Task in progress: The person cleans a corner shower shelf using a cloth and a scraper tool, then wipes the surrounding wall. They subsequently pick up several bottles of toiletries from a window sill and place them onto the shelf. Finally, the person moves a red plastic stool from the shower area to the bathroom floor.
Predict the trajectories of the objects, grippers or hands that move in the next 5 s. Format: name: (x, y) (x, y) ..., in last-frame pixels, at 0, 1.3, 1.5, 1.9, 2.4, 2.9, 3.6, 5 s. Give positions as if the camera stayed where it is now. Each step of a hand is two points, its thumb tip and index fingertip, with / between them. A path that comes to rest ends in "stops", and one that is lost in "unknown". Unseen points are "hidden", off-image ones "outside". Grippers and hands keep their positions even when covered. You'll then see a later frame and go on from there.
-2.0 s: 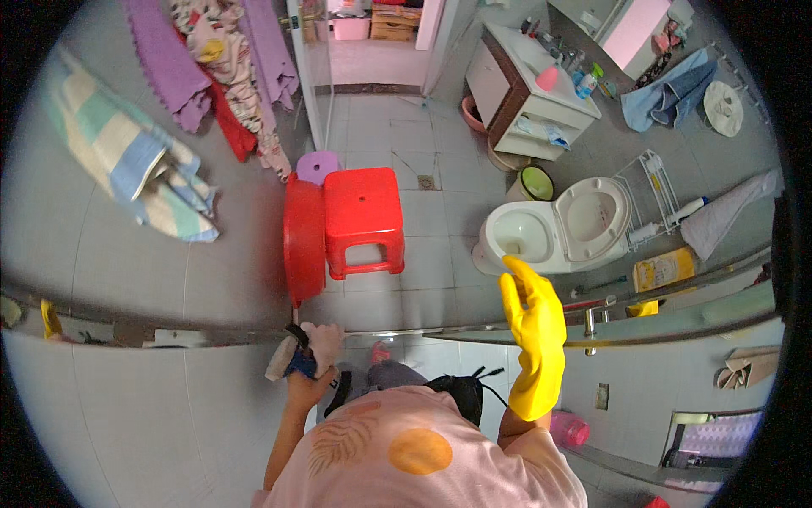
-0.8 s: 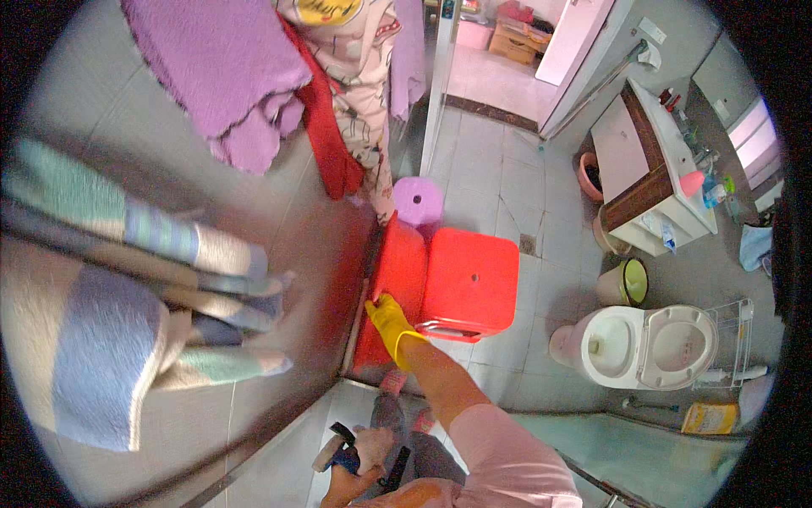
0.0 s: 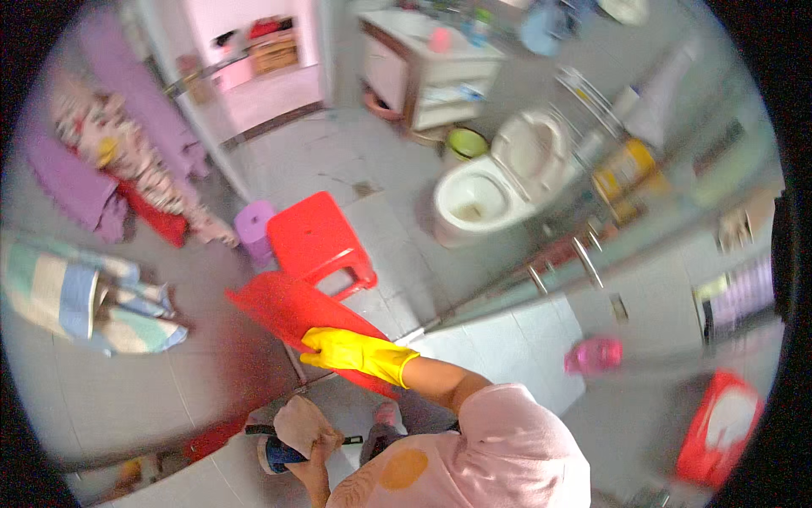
red plastic basin: (311, 324) (585, 404) (592, 384) (597, 369) (594, 362) (606, 356) (600, 359) (599, 337)
pale pink cloth: (306, 423) (544, 411) (568, 361) (581, 331) (611, 318) (623, 316) (629, 313) (376, 444)
blue scrubber and black brush: (278, 452) (528, 402) (555, 349) (571, 316) (610, 305) (624, 301) (626, 305) (367, 481)
left hand: (318, 440)/(286, 437) (536, 427)/(540, 402) (565, 376)/(560, 350) (581, 342)/(573, 321) (618, 326)/(603, 309) (628, 323)/(619, 308) (634, 324)/(626, 314) (393, 456)/(370, 452)
right hand: (305, 359)/(313, 350) (592, 400)/(586, 402) (604, 393)/(603, 395) (606, 385)/(603, 382) (604, 376)/(599, 372) (622, 373)/(621, 368) (622, 373)/(618, 371) (526, 327)/(516, 314)

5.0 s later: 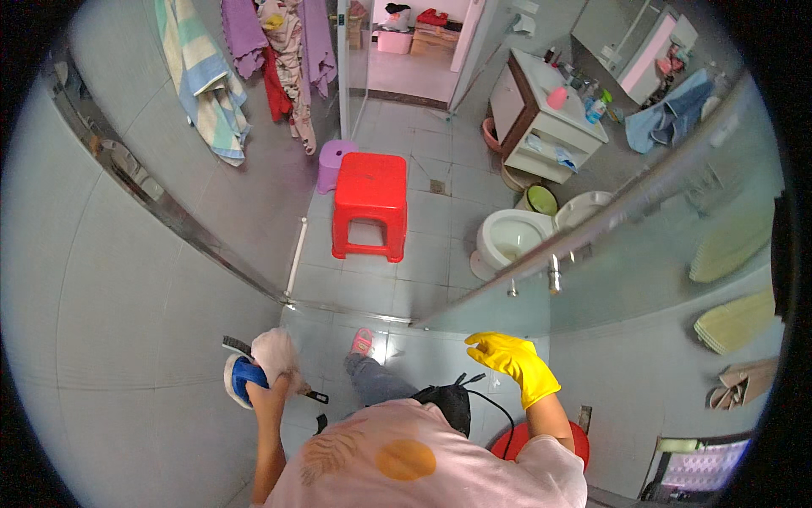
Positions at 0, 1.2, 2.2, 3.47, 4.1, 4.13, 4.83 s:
pale pink cloth: (277, 354) (357, 143) (376, 132) (472, 162) (532, 215) (534, 217) (529, 243)
blue scrubber and black brush: (245, 376) (337, 125) (359, 112) (469, 140) (540, 197) (542, 200) (541, 230)
glass shower door: (641, 273) (641, 273) (621, 355) (559, 449) (544, 504) (542, 506) outside
left hand: (281, 374)/(267, 357) (346, 145)/(354, 138) (368, 133)/(364, 131) (466, 156)/(471, 156) (534, 208)/(538, 208) (537, 211)/(541, 209) (523, 235)/(522, 231)
right hand: (469, 350)/(470, 338) (510, 205)/(523, 196) (575, 224)/(586, 231) (559, 289)/(561, 298) (556, 244)/(549, 263) (558, 238)/(549, 258) (405, 255)/(394, 266)

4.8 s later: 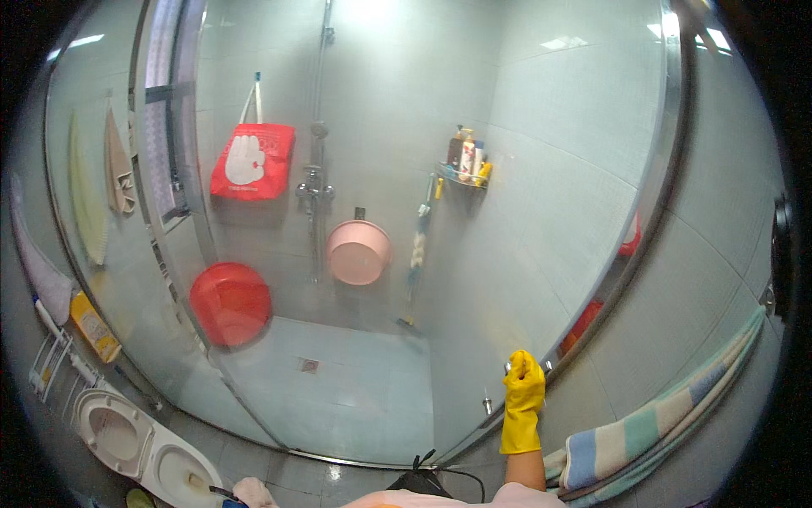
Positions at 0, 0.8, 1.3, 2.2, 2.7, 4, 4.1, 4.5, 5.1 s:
pale pink cloth: (254, 493) outside hidden hidden hidden hidden hidden hidden hidden
blue scrubber and black brush: (230, 500) outside hidden hidden hidden hidden hidden hidden hidden
glass shower door: (406, 241) (356, 427) stops
left hand: (261, 503)/outside outside unknown
right hand: (519, 357)/(516, 361) (324, 437)/(309, 431) (273, 479)/(256, 477) outside outside unknown

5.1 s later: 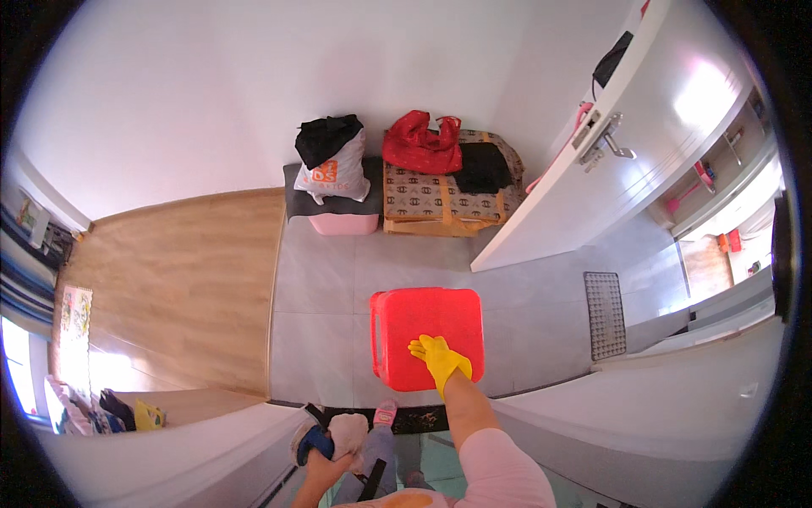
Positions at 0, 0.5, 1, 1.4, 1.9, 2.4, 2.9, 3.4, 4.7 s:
pale pink cloth: (349, 434) (351, 404) (456, 486) outside outside outside outside outside outside
blue scrubber and black brush: (312, 441) (316, 404) outside outside outside outside (642, 469) (642, 452) (656, 466)
left hand: (353, 455)/(341, 437) (351, 424)/(342, 408) outside/(448, 483) outside outside outside (625, 464)/(633, 453) (615, 455)/(621, 443) outside/(637, 502)
right hand: (425, 335)/(420, 338) (413, 339)/(410, 337) (449, 502)/(476, 470) outside outside outside outside unknown

